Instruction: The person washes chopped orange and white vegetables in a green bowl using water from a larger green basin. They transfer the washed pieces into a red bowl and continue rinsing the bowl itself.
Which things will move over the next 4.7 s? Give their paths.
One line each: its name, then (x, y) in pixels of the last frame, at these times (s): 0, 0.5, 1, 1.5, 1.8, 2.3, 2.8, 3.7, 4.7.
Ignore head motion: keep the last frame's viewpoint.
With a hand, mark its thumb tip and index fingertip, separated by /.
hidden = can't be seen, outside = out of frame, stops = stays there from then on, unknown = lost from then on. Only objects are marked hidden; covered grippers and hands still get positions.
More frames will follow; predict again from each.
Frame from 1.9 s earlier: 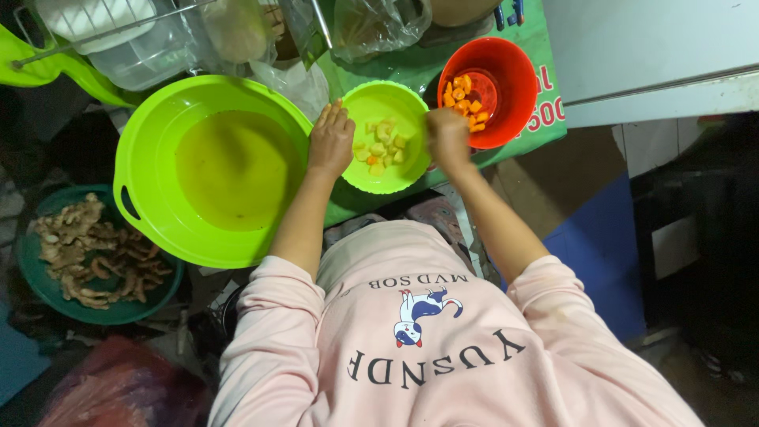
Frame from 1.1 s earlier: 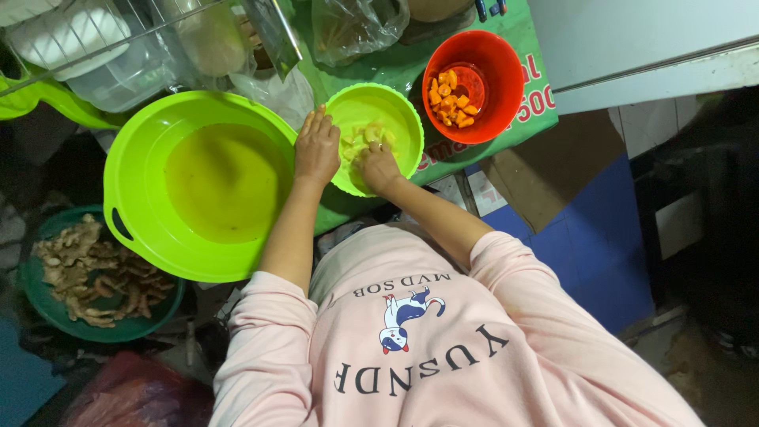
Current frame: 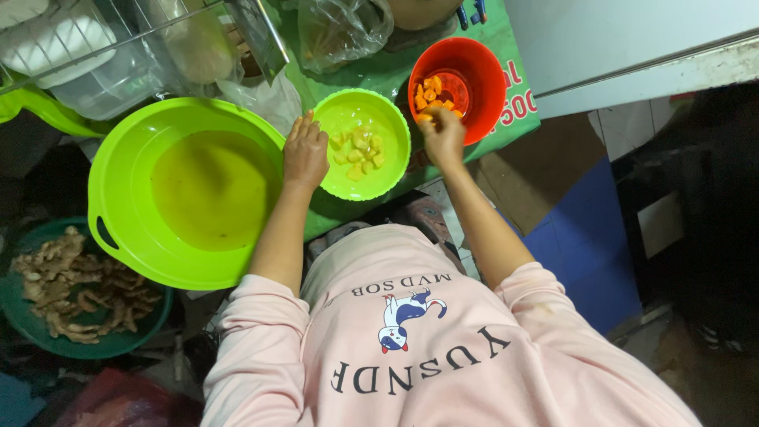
bunch of pale yellow vegetable pieces: (358, 151) (358, 151) (356, 149) (356, 147) (360, 152) (354, 146) (358, 156) (358, 152) (368, 165)
left hand: (319, 142)/(321, 137) (328, 150)/(325, 141) (354, 174)/(351, 139) (355, 168)/(349, 135) (356, 173)/(353, 151) (354, 163)/(332, 130) (348, 163)/(341, 149) (346, 161)/(345, 142) (362, 187)/(359, 168)
right hand: (420, 122)/(425, 115) (411, 131)/(409, 120) (370, 163)/(359, 138) (366, 172)/(362, 130) (372, 179)/(363, 147) (363, 161)/(366, 130) (366, 169)/(364, 148) (366, 159)/(366, 143) (388, 172)/(380, 158)

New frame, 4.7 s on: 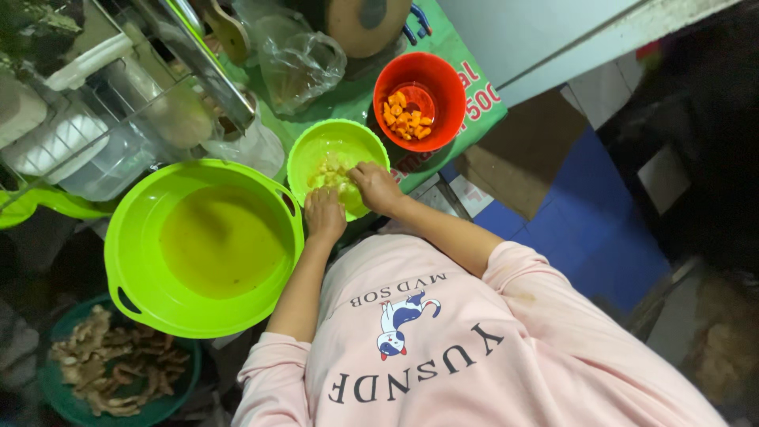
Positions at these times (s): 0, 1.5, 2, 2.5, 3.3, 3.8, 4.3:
bunch of pale yellow vegetable pieces: (334, 179) (303, 183) (311, 187) (302, 180) (293, 184) stops
small pale yellow vegetable piece: hidden hidden hidden hidden (325, 153) (396, 116) (381, 126)
left hand: (340, 204)/(333, 187) (314, 200)/(298, 175) (312, 192)/(303, 180) (301, 188)/(293, 179) (300, 192)/(286, 183) (294, 189)/(286, 185) (298, 180)/(299, 184)
right hand: (359, 184)/(349, 173) (333, 185)/(311, 165) (321, 191)/(322, 179) (316, 174)/(313, 168) (327, 158)/(325, 155) (400, 111)/(396, 106) (316, 176)/(306, 160)

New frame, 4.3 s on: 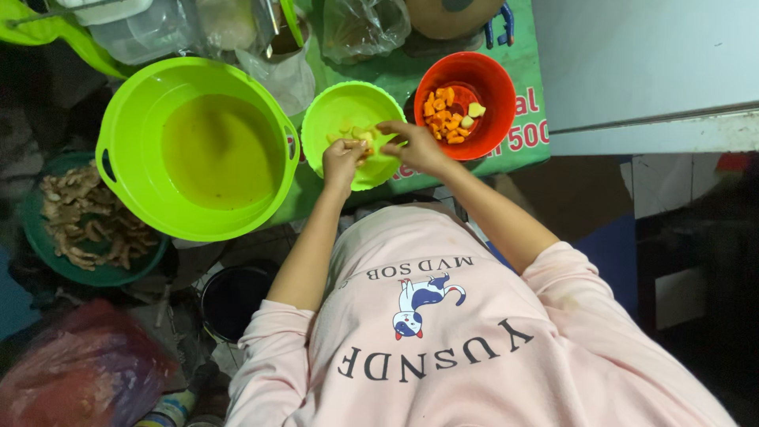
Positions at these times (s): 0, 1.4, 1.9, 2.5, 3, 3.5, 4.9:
bunch of pale yellow vegetable pieces: (358, 144) (345, 140) (352, 142) (336, 150) (342, 144) (342, 151) (336, 149)
left hand: (364, 143)/(362, 147) (350, 169)/(345, 148) (351, 160)/(348, 151) (337, 141)/(336, 139) stops
right hand: (387, 147)/(384, 127) (360, 154)/(349, 137) (360, 157)/(360, 145) (357, 153)/(348, 135) (365, 158)/(356, 142) (414, 115)/(411, 106) (452, 95)/(451, 83)

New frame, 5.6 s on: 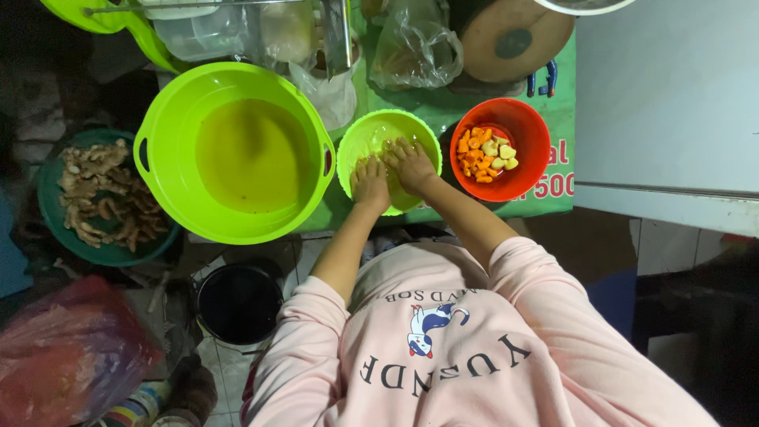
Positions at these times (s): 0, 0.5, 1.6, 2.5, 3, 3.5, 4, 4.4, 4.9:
bunch of pale yellow vegetable pieces: (381, 160) (389, 168) (369, 176) (368, 175) (369, 175) (369, 174) (378, 170) (367, 163) (378, 166)
left hand: (383, 186)/(380, 161) (386, 174)/(386, 166) (367, 157)/(365, 157) (368, 158)/(366, 158) (368, 158)/(366, 157) (368, 157)/(365, 157) (377, 161)/(374, 157) (375, 166)/(372, 160) (386, 183)/(386, 171)
right hand: (400, 174)/(386, 154) (396, 178)/(396, 167) (397, 166)/(387, 153) (436, 149)/(434, 142) (495, 136)/(493, 133) (507, 145)/(514, 134) (410, 165)/(408, 150) (402, 159)/(397, 147) (392, 189)/(390, 175)

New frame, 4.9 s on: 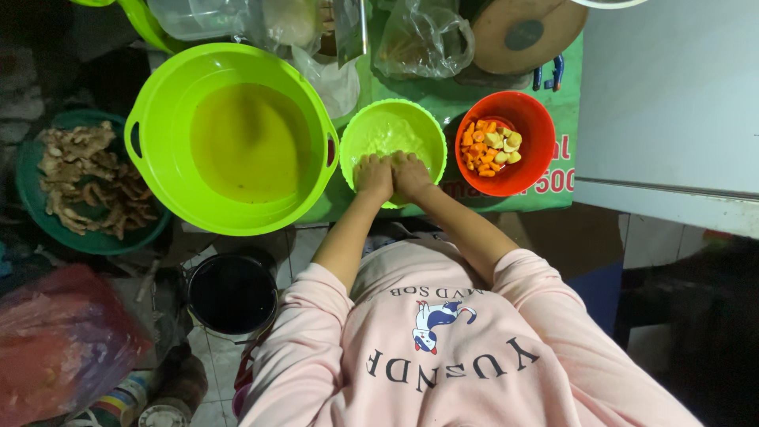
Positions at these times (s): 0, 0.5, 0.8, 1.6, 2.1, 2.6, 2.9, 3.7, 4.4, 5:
left hand: (388, 175)/(387, 163) (382, 178)/(385, 168) (383, 175)/(383, 164) (376, 147)/(375, 144) (371, 148)/(371, 142) (373, 155)/(372, 148) (370, 156)/(371, 147) (376, 205)/(365, 195) stops
right hand: (393, 182)/(391, 167) (399, 165)/(394, 152) (401, 158)/(390, 140) (395, 159)/(388, 140) (392, 163)/(384, 149) (445, 129)/(444, 117) (501, 137)/(507, 125) (399, 172)/(393, 167) (408, 174)/(399, 166) (505, 142)/(509, 133)

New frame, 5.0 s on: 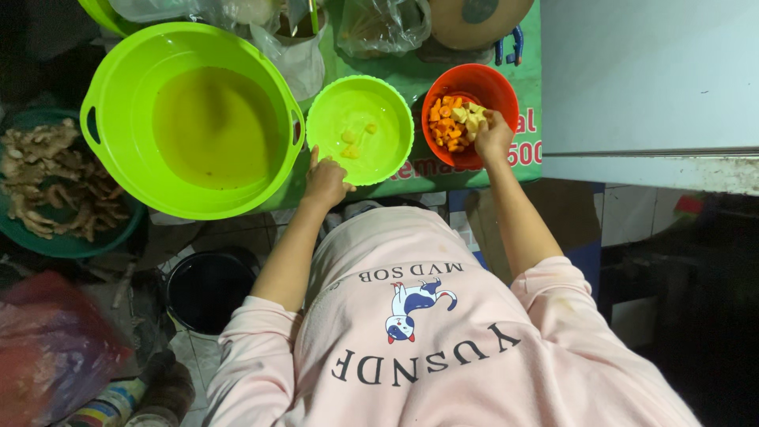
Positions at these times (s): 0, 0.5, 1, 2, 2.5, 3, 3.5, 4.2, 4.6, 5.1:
right hand: (480, 119)/(483, 110) (374, 146)/(363, 133) (380, 151)/(371, 143) (480, 112)/(484, 99) (372, 154)/(358, 144) (375, 159)/(364, 147) (371, 148)/(363, 139) (458, 110)/(464, 104) (454, 114)/(454, 100) (359, 157)/(346, 144)

